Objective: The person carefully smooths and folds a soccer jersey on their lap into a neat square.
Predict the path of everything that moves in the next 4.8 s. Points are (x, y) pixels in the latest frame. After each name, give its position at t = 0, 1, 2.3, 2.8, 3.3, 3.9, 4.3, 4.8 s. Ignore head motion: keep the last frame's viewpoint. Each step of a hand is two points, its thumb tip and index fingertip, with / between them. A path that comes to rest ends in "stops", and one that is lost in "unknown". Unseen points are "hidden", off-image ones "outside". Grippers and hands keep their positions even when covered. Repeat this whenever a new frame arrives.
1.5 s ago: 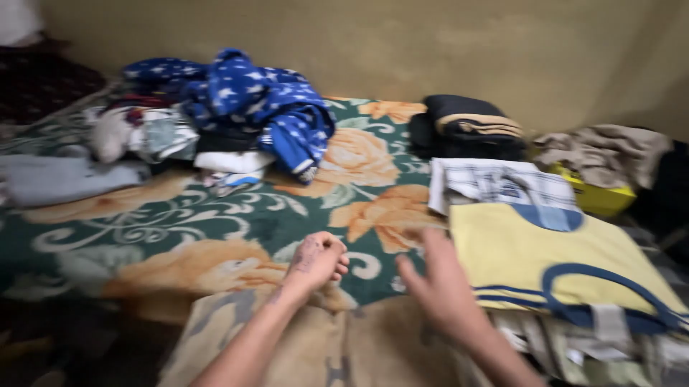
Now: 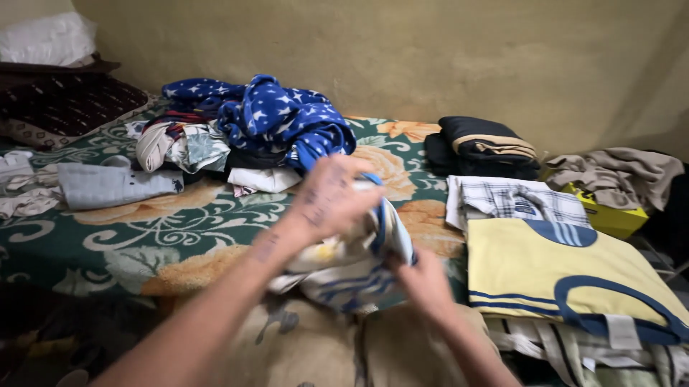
blue and white striped soccer jersey: (347, 256) (372, 237) (395, 207) (367, 339) outside outside outside outside
left hand: (379, 189)/(360, 198) (337, 159)/(320, 145) (212, 210)/(218, 215) outside outside (273, 306)/(282, 305) outside (264, 385)/(276, 365)
right hand: (391, 262)/(389, 261) (491, 217)/(490, 219) (620, 227)/(610, 214) outside outside (502, 335)/(508, 323) outside outside/(546, 383)

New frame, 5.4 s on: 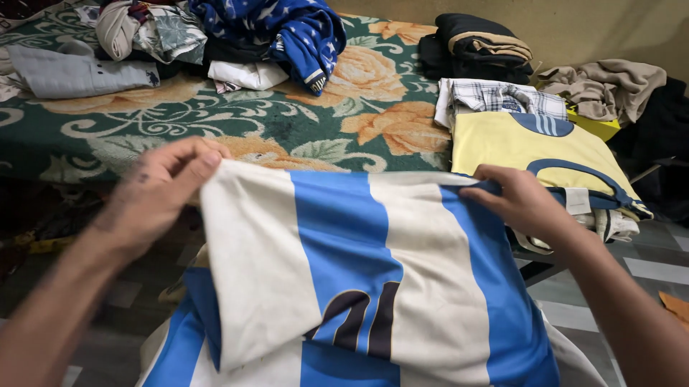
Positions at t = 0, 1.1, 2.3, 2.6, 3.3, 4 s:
blue and white striped soccer jersey: (361, 285) (351, 288) (358, 240) (354, 212) (360, 185) (358, 177)
left hand: (218, 162)/(215, 183) (193, 180)/(191, 187) (171, 101)/(167, 94) (210, 57)/(206, 55) (238, 82)/(246, 82) (332, 145)/(327, 130)
right hand: (464, 193)/(476, 198) (466, 183)/(468, 187) (518, 103)/(513, 108) (497, 76)/(518, 74) (458, 89)/(460, 94) (361, 148)/(358, 130)

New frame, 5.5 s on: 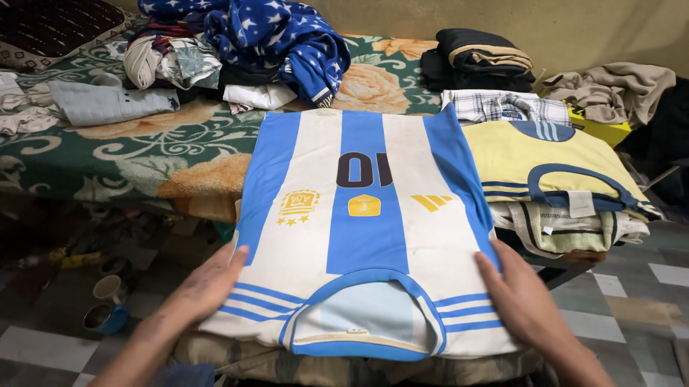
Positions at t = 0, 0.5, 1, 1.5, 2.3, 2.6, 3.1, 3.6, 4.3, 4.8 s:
blue and white striped soccer jersey: (364, 220) (364, 222) (364, 227) (365, 214) (416, 213) (513, 236) (315, 213) (322, 200) (263, 120) (312, 222)
left hand: (245, 243)/(243, 245) (220, 251)/(227, 256) (271, 369)/(280, 274) (255, 284)/(274, 283) (426, 297)/(445, 315) (592, 354)/(593, 341) (247, 162)/(247, 164) (316, 115)/(307, 141) outside/(5, 36) (104, 160)/(107, 172)
right hand: (480, 252)/(488, 240) (507, 252)/(497, 268) (456, 377)/(449, 267) (482, 313)/(481, 310) (611, 228)/(635, 199) (635, 121)/(632, 92) (344, 157)/(342, 137) (304, 229)/(322, 156) (547, 130)/(536, 114) (552, 263)/(540, 261)

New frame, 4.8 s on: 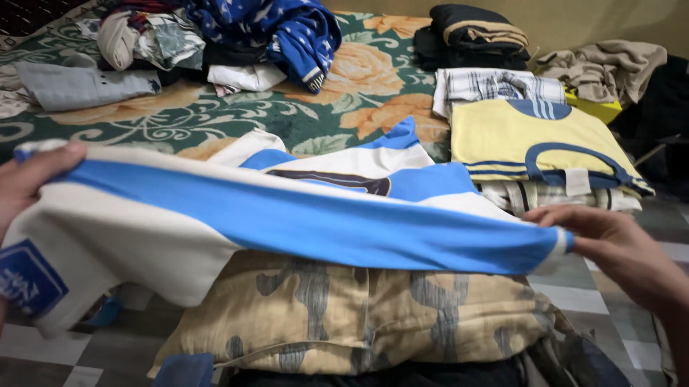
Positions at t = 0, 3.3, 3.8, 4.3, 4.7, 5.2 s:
blue and white striped soccer jersey: (307, 204) (330, 253) (327, 49) (302, 90) (330, 181) (332, 233)
left hand: (81, 143)/(86, 157) (92, 337)/(96, 347) outside (78, 50)/(100, 56) (118, 183)/(119, 189) (77, 285)/(72, 310)
right hand: (549, 238)/(537, 237) (590, 297)/(592, 295) outside (678, 106)/(661, 123) (626, 218)/(612, 207) (632, 289)/(616, 282)

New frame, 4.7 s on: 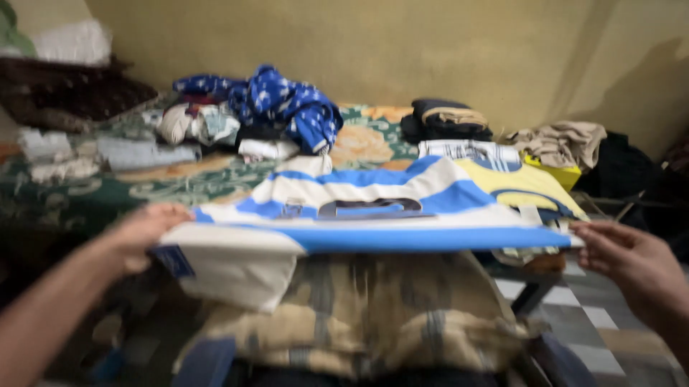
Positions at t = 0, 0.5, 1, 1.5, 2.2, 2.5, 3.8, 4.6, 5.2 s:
blue and white striped soccer jersey: (355, 213) (358, 248) (359, 255) (366, 233) (361, 233) stops
left hand: (193, 219)/(193, 222) (160, 289)/(154, 309) (137, 291)/(146, 287) (208, 248)/(219, 255) (221, 228)/(228, 222) (224, 280)/(228, 286) (177, 303)/(175, 299) (181, 304)/(179, 302) (181, 304)/(180, 301)
right hand: (580, 235)/(570, 230) (607, 300)/(595, 297) (613, 307)/(597, 303) (525, 246)/(519, 245) (518, 246)/(509, 243) (512, 262)/(501, 260) (507, 275)/(501, 285) (509, 268)/(500, 265) (498, 236)/(499, 242)

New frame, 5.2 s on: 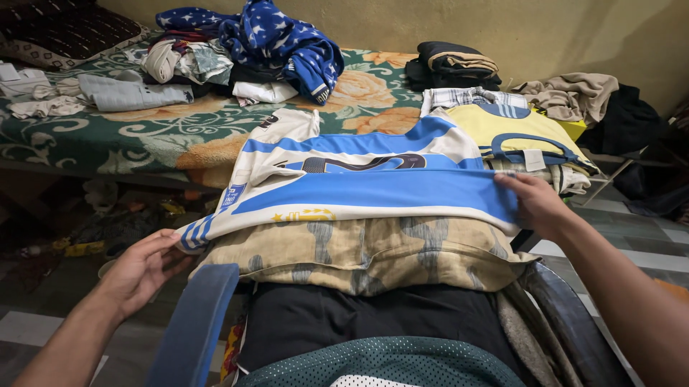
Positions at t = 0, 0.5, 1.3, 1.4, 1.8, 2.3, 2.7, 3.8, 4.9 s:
blue and white striped soccer jersey: (355, 177) (354, 176) (351, 177) (356, 180) (356, 189) (359, 200) (358, 200) (361, 197) (359, 227)
left hand: (178, 239)/(177, 236) (181, 240)/(179, 240) (170, 234)/(171, 233) (156, 228)/(153, 231) (122, 251)/(130, 256) (148, 295)/(150, 305) (159, 301)/(165, 313) (320, 190)/(301, 165) (256, 141)/(231, 140)
right hand: (496, 177)/(495, 184) (515, 184)/(502, 187) (516, 214)/(501, 221) (526, 202)/(513, 213) (541, 211)/(528, 217) (542, 238)/(529, 244) (530, 226)/(520, 219) (409, 207)/(403, 180) (423, 133)/(426, 126)

